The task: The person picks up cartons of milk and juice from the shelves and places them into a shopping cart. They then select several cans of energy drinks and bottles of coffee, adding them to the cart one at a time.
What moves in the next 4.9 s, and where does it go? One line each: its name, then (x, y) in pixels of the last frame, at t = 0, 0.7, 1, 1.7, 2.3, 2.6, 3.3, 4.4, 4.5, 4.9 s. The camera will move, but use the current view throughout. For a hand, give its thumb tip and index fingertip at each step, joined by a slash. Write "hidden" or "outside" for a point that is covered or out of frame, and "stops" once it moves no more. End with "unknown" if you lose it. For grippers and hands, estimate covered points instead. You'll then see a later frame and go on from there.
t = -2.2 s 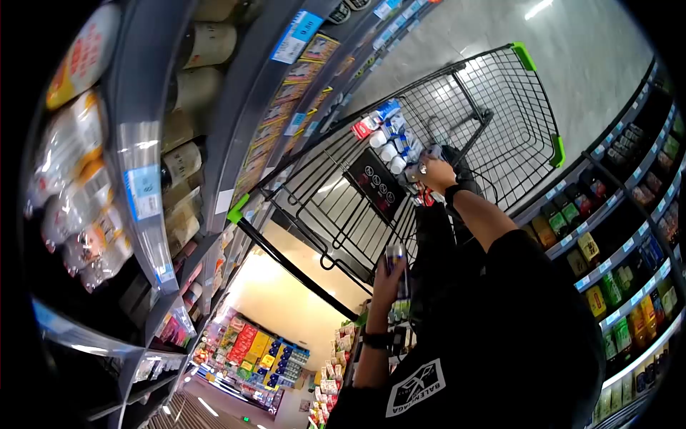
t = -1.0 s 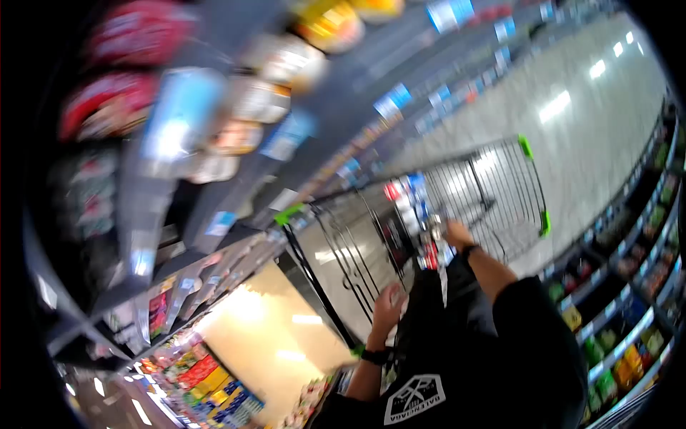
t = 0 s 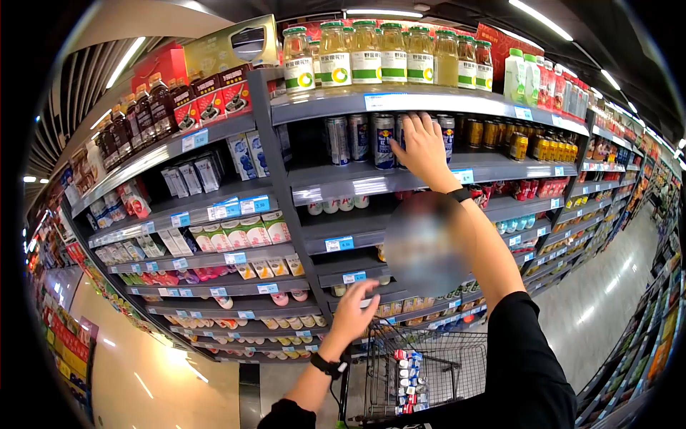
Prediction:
black wire shopping cart with green corners: (423, 373) (423, 373) (423, 373) (423, 373) (423, 373) (423, 373) (410, 384) (424, 372) stops
blue and silver Red Bull can: (411, 139) (442, 298) (447, 364) (423, 372) (444, 345) (444, 345) hidden hidden hidden hidden
blue and silver Red Bull can: (384, 142) (379, 137) hidden hidden (367, 247) (429, 353) (425, 356) hidden hidden hidden
left hand: (378, 295)/(376, 282) (404, 148)/(367, 136) (374, 146)/(348, 135) (327, 122)/(326, 114) (374, 244)/(369, 228) (424, 362)/(425, 344) (356, 335)/(348, 334) stops
right hand: (394, 138)/(406, 118) (442, 285)/(455, 279) (450, 352)/(456, 360) (424, 370)/(426, 366) (457, 335)/(460, 330) (429, 349)/(436, 335) (427, 356)/(429, 351) (435, 147)/(442, 122) (426, 137)/(436, 117) (422, 135)/(449, 125)

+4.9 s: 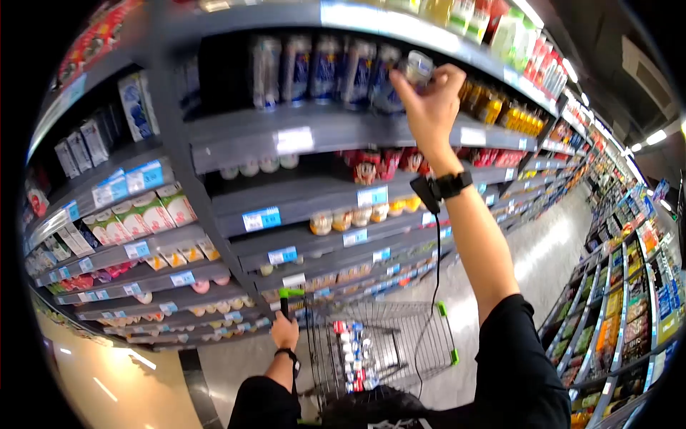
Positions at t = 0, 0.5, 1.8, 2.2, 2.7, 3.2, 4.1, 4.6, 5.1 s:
black wire shopping cart with green corners: (370, 349) (362, 358) (351, 354) (355, 350) (355, 352) (344, 351) (352, 359) (350, 366) (364, 352)
blue and silver Red Bull can: (405, 82) (379, 319) hidden hidden hidden hidden hidden hidden hidden
blue and silver Red Bull can: (414, 85) (414, 85) (414, 85) (414, 85) (414, 85) (413, 79) (410, 355) (370, 377) hidden
left hand: (293, 316)/(281, 312) (291, 316)/(281, 314) (274, 323)/(261, 319) (280, 337)/(257, 317) (296, 398)/(268, 386) (326, 425)/(295, 428) (302, 408)/(280, 405) (297, 409)/(291, 405) (304, 407)/(298, 407)
right hand: (395, 74)/(435, 67) (375, 318)/(386, 303) (414, 410)/(420, 402) outside (495, 247)/(502, 231) (411, 89)/(429, 62) (403, 361)/(409, 352) (373, 381)/(369, 376) (409, 385)/(410, 371)

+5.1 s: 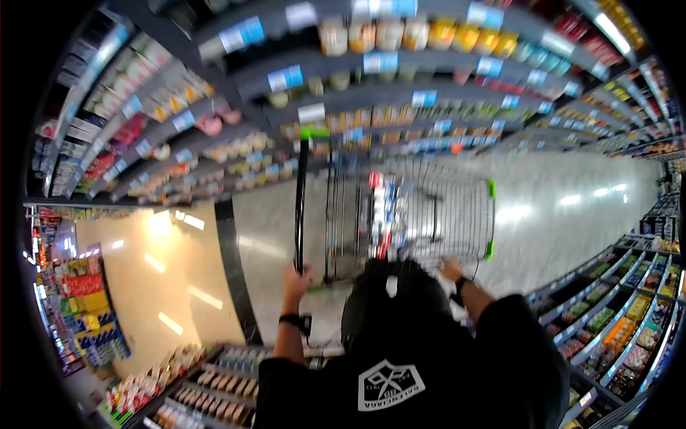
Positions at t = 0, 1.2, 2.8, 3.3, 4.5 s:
black wire shopping cart with green corners: (399, 214) (481, 209) stops
gold Red Bull can: hidden hidden (518, 218) (492, 230) (559, 217)
right hand: (432, 268)/(439, 252) (638, 128)/(637, 115) (525, 204)/(522, 213) (491, 227)/(497, 224) (545, 231)/(547, 217)

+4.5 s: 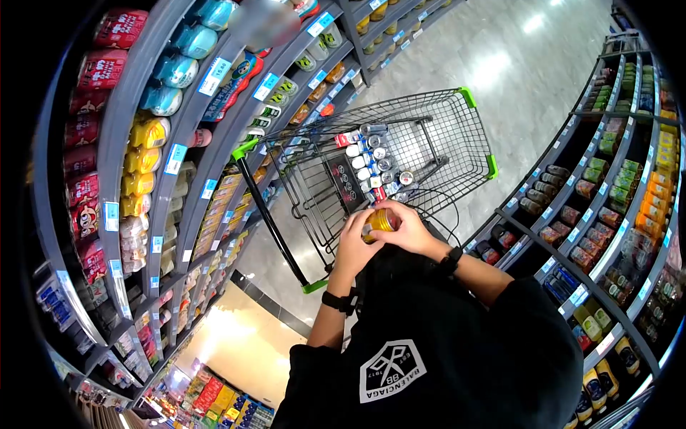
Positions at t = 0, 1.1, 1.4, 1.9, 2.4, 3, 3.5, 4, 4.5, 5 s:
black wire shopping cart with green corners: (370, 172) (370, 172) (372, 167) (355, 174) (366, 171) stops
gold Red Bull can: hidden hidden hidden hidden (138, 397) (260, 348) (273, 337) (340, 291) (381, 284) (380, 269)
gold Red Bull can: hidden hidden hidden hidden hidden hidden hidden (365, 165) (410, 151) (397, 145)
left hand: (384, 235)/(373, 207) (357, 262)/(348, 255) (344, 266)/(332, 254) (339, 288)/(326, 277) (247, 338)/(185, 343) (274, 338)/(234, 337) (288, 330)/(249, 330) (345, 303)/(330, 277) (384, 294)/(375, 266) (389, 274)/(371, 251)
right hand: (374, 232)/(376, 203) (360, 94)/(360, 86) unknown

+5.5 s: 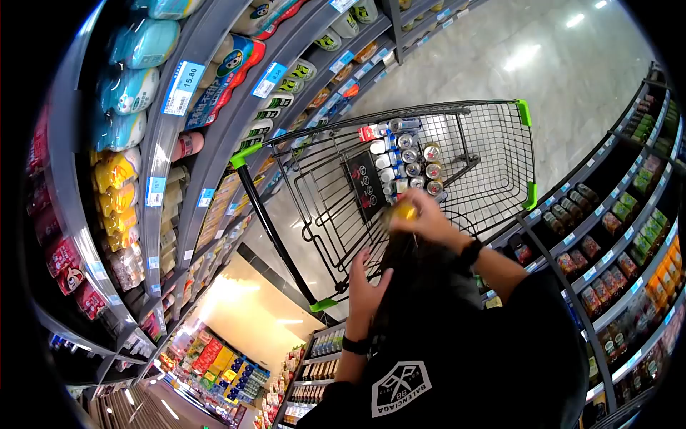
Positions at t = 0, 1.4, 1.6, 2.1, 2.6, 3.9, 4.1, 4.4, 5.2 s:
black wire shopping cart with green corners: (397, 180) (397, 180) (397, 180) (406, 177) (413, 177) (427, 97) stops
left hand: (390, 268)/(367, 246) (380, 336)/(371, 323) (390, 338)/(382, 324) (443, 308)/(434, 290) (522, 291)/(518, 267) unknown
right hand: (394, 221)/(400, 200) (487, 275)/(487, 271) (497, 281)/(498, 277) (529, 240)/(530, 229) (569, 209)/(562, 201) unknown

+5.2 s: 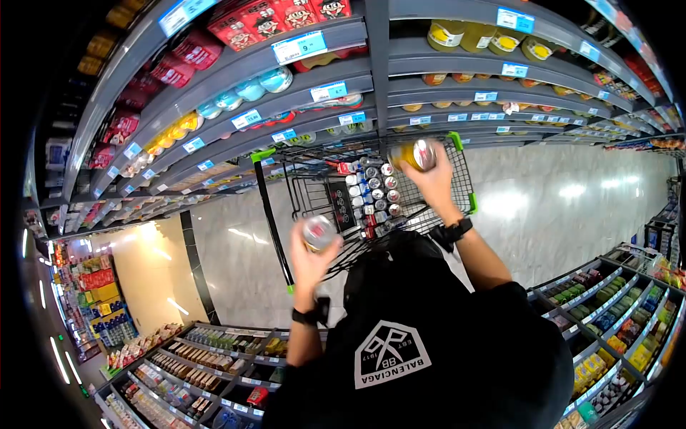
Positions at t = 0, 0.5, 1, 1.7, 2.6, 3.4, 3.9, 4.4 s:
black wire shopping cart with green corners: (367, 195) (367, 195) (367, 195) (367, 195) (375, 203) (395, 197) stops
gold Red Bull can: (317, 234) (373, 280) (372, 263) (414, 217) hidden hidden hidden hidden
gold Red Bull can: (415, 156) (406, 159) (400, 161) stops
left hand: (339, 238)/(307, 217) (377, 287)/(370, 265) (384, 268)/(367, 251) (371, 273)/(362, 262) (356, 273)/(354, 256) unknown
right hand: (404, 160)/(423, 141) (399, 157)/(409, 153) (383, 202)/(379, 202) (416, 215)/(420, 210) (428, 249)/(429, 239) unknown

